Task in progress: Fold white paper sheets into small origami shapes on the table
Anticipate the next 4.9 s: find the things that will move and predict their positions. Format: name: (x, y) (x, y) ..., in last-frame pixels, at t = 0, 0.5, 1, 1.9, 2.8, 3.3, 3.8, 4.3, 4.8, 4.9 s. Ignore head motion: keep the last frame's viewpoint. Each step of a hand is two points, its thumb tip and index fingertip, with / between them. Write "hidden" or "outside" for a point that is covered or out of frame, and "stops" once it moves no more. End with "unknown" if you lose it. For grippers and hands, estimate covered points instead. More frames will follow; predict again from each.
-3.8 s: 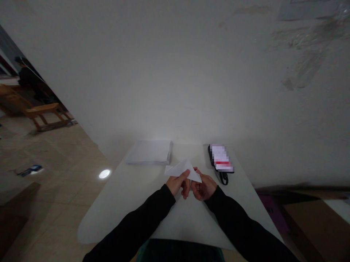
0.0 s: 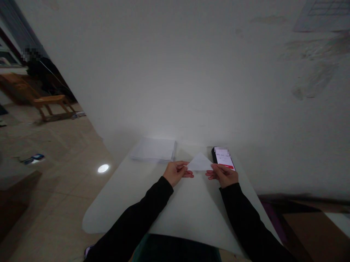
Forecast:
folded white paper: (200, 163) (192, 167) (189, 169) (198, 180) (194, 169) (199, 176) (200, 177) (198, 175) (194, 183) (194, 183)
left hand: (192, 167)/(191, 165) (191, 172)/(186, 153) (196, 174)/(193, 159) (195, 176)/(200, 170) (196, 174)/(189, 156) (198, 179)/(197, 168) (198, 178)/(198, 174) (195, 172)/(196, 174) (193, 173)/(191, 177) (194, 174)/(192, 177)
right hand: (212, 166)/(212, 165) (207, 171)/(207, 168) (197, 180)/(198, 178) (205, 177)/(202, 172) (202, 182)/(197, 170) (205, 171)/(206, 172) (208, 170)/(210, 171) (209, 171)/(211, 173) (200, 175)/(200, 176) (200, 176)/(199, 177)

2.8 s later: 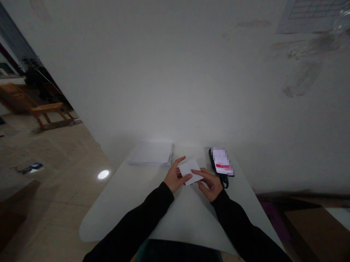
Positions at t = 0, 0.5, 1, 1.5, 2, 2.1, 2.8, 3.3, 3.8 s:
folded white paper: (190, 171) (196, 178) (196, 179) (195, 177) (191, 185) (190, 185) (195, 176) (189, 166) (186, 171)
left hand: (192, 176)/(185, 158) (195, 181)/(194, 170) (195, 180)/(195, 176) (192, 174)/(193, 176) (190, 175)/(188, 179) (190, 176)/(189, 179) (192, 171)/(192, 173) (183, 164)/(183, 158) (180, 168)/(185, 165)
right hand: (198, 184)/(193, 172) (202, 172)/(202, 173) (204, 172)/(206, 173) (205, 173)/(207, 175) (197, 177)/(197, 178) (196, 178)/(196, 179) (201, 168)/(203, 168) (191, 167)/(193, 162) (188, 177)/(188, 167)

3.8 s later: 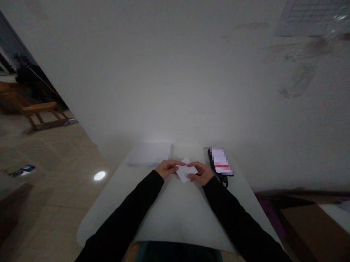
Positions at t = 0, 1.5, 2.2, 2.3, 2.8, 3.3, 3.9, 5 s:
left hand: (180, 169)/(185, 165) (186, 169)/(184, 170) (186, 168)/(184, 161) (186, 168)/(186, 164) (189, 173)/(187, 169) (188, 172)/(188, 171) (186, 171)/(184, 171) (189, 173)/(185, 156)
right hand: (188, 177)/(188, 168) (194, 166)/(196, 167) (194, 166)/(197, 164) (192, 167)/(194, 165) (191, 169)/(191, 168) (190, 169)/(189, 169) (187, 173)/(185, 173) (192, 171)/(193, 169)

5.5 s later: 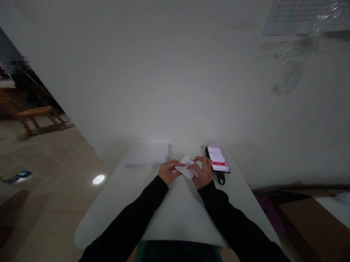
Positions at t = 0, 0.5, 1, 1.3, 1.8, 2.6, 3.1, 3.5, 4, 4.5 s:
folded white paper: (186, 167) (184, 162) (184, 163) (185, 163) (184, 166) (185, 168) (187, 167) (187, 167) (186, 182) (188, 173)
left hand: (185, 172)/(185, 166) (181, 169)/(181, 166) (182, 166)/(175, 168) (183, 166)/(177, 161) (183, 167)/(181, 163) (186, 169)/(184, 165) (185, 170)/(187, 164) (182, 165)/(185, 165) (186, 174)/(186, 176) (188, 170)/(188, 172)
right hand: (191, 168)/(189, 168) (189, 171)/(189, 168) (190, 164)/(192, 166) (190, 165)/(193, 166) (187, 168)/(190, 163) (189, 167)/(190, 173) (191, 164)/(191, 168) (190, 165)/(190, 171) (185, 171)/(185, 172) (192, 164)/(192, 167)

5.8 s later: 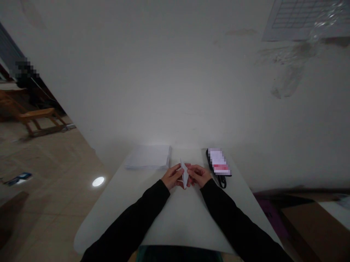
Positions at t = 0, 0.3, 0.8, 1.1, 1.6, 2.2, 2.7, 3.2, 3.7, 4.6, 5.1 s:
left hand: (184, 170)/(189, 165) (186, 171)/(188, 165) (187, 171)/(189, 165) (185, 170)/(189, 165) (184, 168)/(186, 164) (186, 175)/(187, 164) (188, 175)/(188, 172) (187, 175)/(186, 173) (186, 174)/(187, 174) (188, 178)/(185, 178) (185, 179)/(190, 172)
right hand: (189, 171)/(189, 171) (186, 174)/(187, 172) (189, 172)/(189, 169) (192, 171)/(191, 168) (193, 171)/(189, 169) (190, 172)/(191, 164) (189, 172)/(189, 170) (189, 172)/(188, 174) stops

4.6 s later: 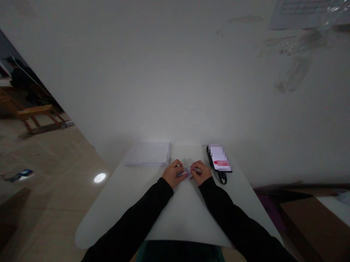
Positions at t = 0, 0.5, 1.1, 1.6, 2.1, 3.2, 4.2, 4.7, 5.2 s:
folded white paper: (187, 172) (186, 172) (186, 171) (187, 171) (184, 170) (186, 172) (190, 167) (185, 167) (183, 165)
left hand: (188, 174)/(186, 175) (185, 175)/(190, 168) (186, 173)/(187, 171) (186, 173)/(186, 174) (181, 173)/(184, 171) (186, 162)/(189, 163) (187, 162)/(193, 160) (192, 165)/(187, 158) (189, 164)/(189, 159)
right hand: (194, 171)/(191, 171) (192, 171)/(190, 171) (191, 172)/(189, 172) (192, 172)/(190, 172) (187, 172)/(186, 173) (186, 167)/(184, 169) (186, 169)/(186, 171) (188, 168)/(184, 170) (184, 170)/(181, 169)

